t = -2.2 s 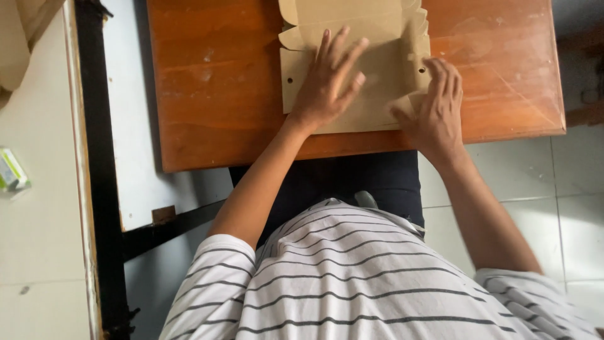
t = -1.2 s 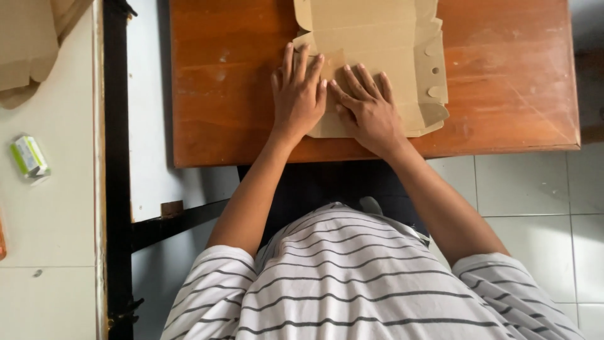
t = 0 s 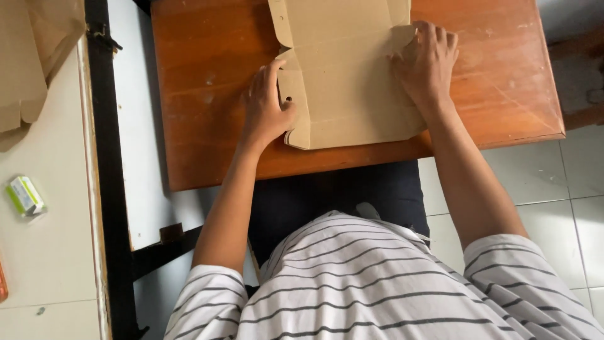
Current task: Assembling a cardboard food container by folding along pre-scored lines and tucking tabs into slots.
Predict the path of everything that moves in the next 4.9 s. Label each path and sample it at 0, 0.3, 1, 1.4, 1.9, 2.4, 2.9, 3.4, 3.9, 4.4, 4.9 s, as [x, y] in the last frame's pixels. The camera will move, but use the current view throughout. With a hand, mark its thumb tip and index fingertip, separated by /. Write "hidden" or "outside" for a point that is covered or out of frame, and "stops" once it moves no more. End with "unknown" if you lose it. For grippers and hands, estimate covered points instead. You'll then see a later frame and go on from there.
brown cardboard food box blank: [346, 52] [345, 50] [344, 44] [346, 44] [346, 46] [342, 42] [343, 45] [348, 46] [350, 44] [340, 38] [337, 54]
left hand: [284, 104]/[286, 65] [295, 93]/[293, 66] [303, 66]/[306, 44] [306, 67]/[300, 47] [298, 66]/[309, 54] [287, 42]/[270, 20] [295, 18]/[295, 19] [297, 18]/outside [315, 56]/[297, 1] [270, 10]/outside [285, 27]/[274, 1]
right hand: [393, 54]/[415, 25] [387, 52]/[383, 27] [385, 62]/[379, 48] [379, 61]/[384, 38] [389, 59]/[398, 32] [387, 29]/outside [391, 15]/outside [387, 24]/outside [379, 26]/outside [393, 3]/outside [382, 16]/outside

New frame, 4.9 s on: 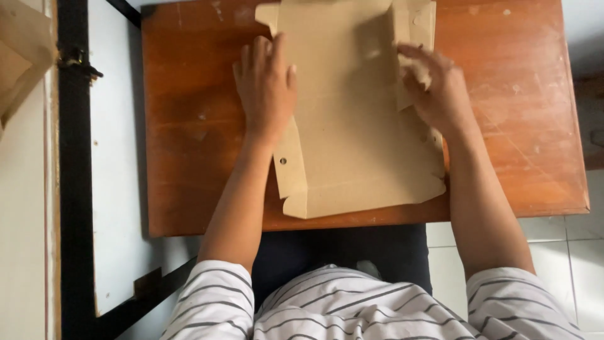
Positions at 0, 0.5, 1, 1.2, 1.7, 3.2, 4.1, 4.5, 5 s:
brown cardboard food box blank: [349, 104] [352, 106] [345, 104] [345, 103] [341, 101] [354, 115] [359, 116] stops
left hand: [293, 67]/[283, 40] [373, 64]/[370, 27] [360, 70]/[368, 26] [364, 64]/[366, 26] [348, 51]/[356, 27] [291, 49]/[297, 22] [302, 56]/[304, 42] [307, 56]/[303, 44] [312, 54]/[306, 36]
right hand: [404, 68]/[397, 42] [381, 89]/[378, 59] [385, 44]/[372, 26] [402, 57]/[386, 33] [368, 91]/[395, 42] [307, 64]/[309, 31] [407, 25]/[419, 3] [402, 33]/[391, 25] [391, 52]/[406, 26]

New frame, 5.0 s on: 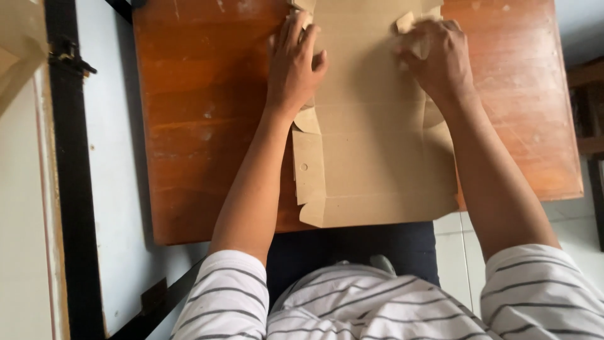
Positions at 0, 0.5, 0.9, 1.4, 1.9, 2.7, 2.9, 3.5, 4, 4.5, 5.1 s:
brown cardboard food box blank: [372, 115] [373, 129] [374, 156] [378, 157] [378, 158] [374, 139] [373, 142] [371, 146] [373, 145] [373, 145] [381, 99]
left hand: [320, 54]/[316, 36] [298, 51]/[312, 36] [312, 94]/[314, 90] [310, 93]/[312, 101] [318, 81]/[309, 83] [325, 184]/[340, 143] [323, 150]/[326, 131] [307, 130]/[293, 106] [309, 130]/[294, 104] [338, 106]/[313, 101] [309, 65]/[292, 83]
right hand: [398, 52]/[412, 26] [446, 38]/[433, 27] [411, 104]/[388, 81] [361, 99]/[348, 70] [417, 78]/[417, 62] [420, 174]/[414, 148] [370, 184]/[372, 128] [352, 131]/[348, 100] [391, 195]/[405, 106] [377, 193]/[372, 136] [378, 106]/[381, 102]

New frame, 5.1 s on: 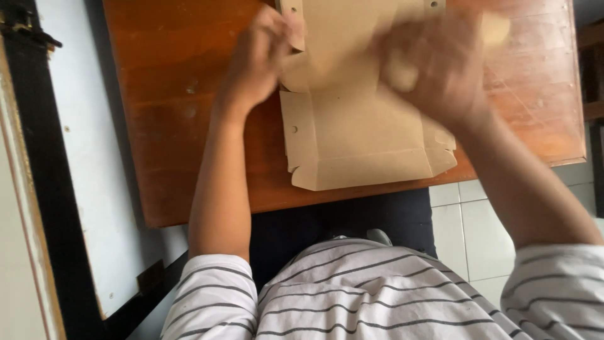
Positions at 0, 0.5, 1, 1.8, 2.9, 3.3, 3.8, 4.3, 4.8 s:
brown cardboard food box blank: [373, 61] [370, 73] [344, 44] [359, 35] [387, 20] [409, 75] [410, 91] [389, 87] [367, 85]
left hand: [292, 26]/[275, 50] [335, 68]/[330, 73] [248, 9]/[327, 41] [308, 56]/[285, 28] [304, 1]/outside [457, 117]/[436, 116] [417, 152]/[406, 161] [389, 167]/[384, 167] [383, 178]/[375, 163]
right hand: [369, 71]/[372, 65] [369, 187]/[363, 169] outside/[377, 2] [325, 91]/[340, 22] [480, 77]/[485, 72] [455, 144]/[460, 143] [418, 147]/[415, 149] [417, 141]/[427, 116] [425, 114]/[422, 105]

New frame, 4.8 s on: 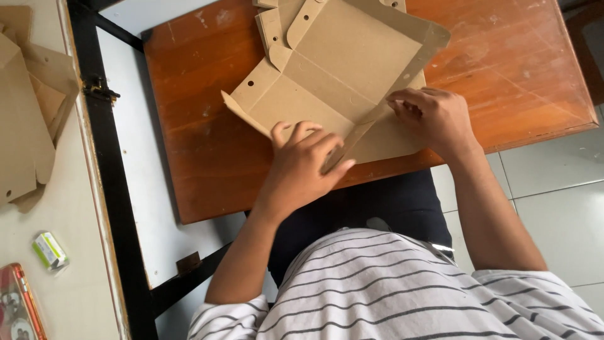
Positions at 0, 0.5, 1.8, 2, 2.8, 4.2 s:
left hand: [348, 162]/[341, 151] [358, 125]/[356, 125] [349, 128]/[354, 129] [348, 131]/[351, 124] [359, 143]/[355, 137] [278, 148]/[296, 132]
right hand: [397, 104]/[393, 97] [381, 114]/[377, 106] [365, 121]/[366, 123] [361, 123]/[362, 128] [362, 131]/[370, 134] [353, 187]/[348, 173]

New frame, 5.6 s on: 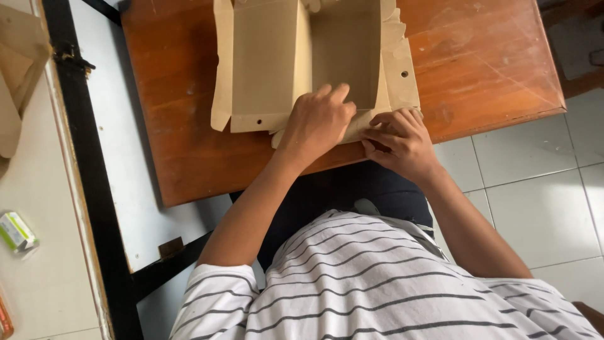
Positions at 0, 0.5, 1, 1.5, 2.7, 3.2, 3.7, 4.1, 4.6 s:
brown cardboard food box blank: [304, 59] [305, 57] [297, 59] [297, 59] [296, 54] [293, 58] [296, 55] [293, 55] [288, 66]
left hand: [340, 110]/[337, 123] [352, 94]/[343, 109] [355, 94]/[356, 99] [363, 92]/[360, 97] [361, 90]/[366, 89] [363, 84]/[366, 86] [369, 103]/[375, 88] [311, 115]/[313, 113] [324, 103]/[324, 103]
right hand: [366, 143]/[363, 130] [367, 135]/[365, 120] [371, 115]/[368, 111] [381, 85]/[395, 85] [375, 84]/[407, 71] [377, 82]/[410, 66] [383, 77]/[392, 73] [386, 77]/[395, 68] [335, 98]/[344, 96]

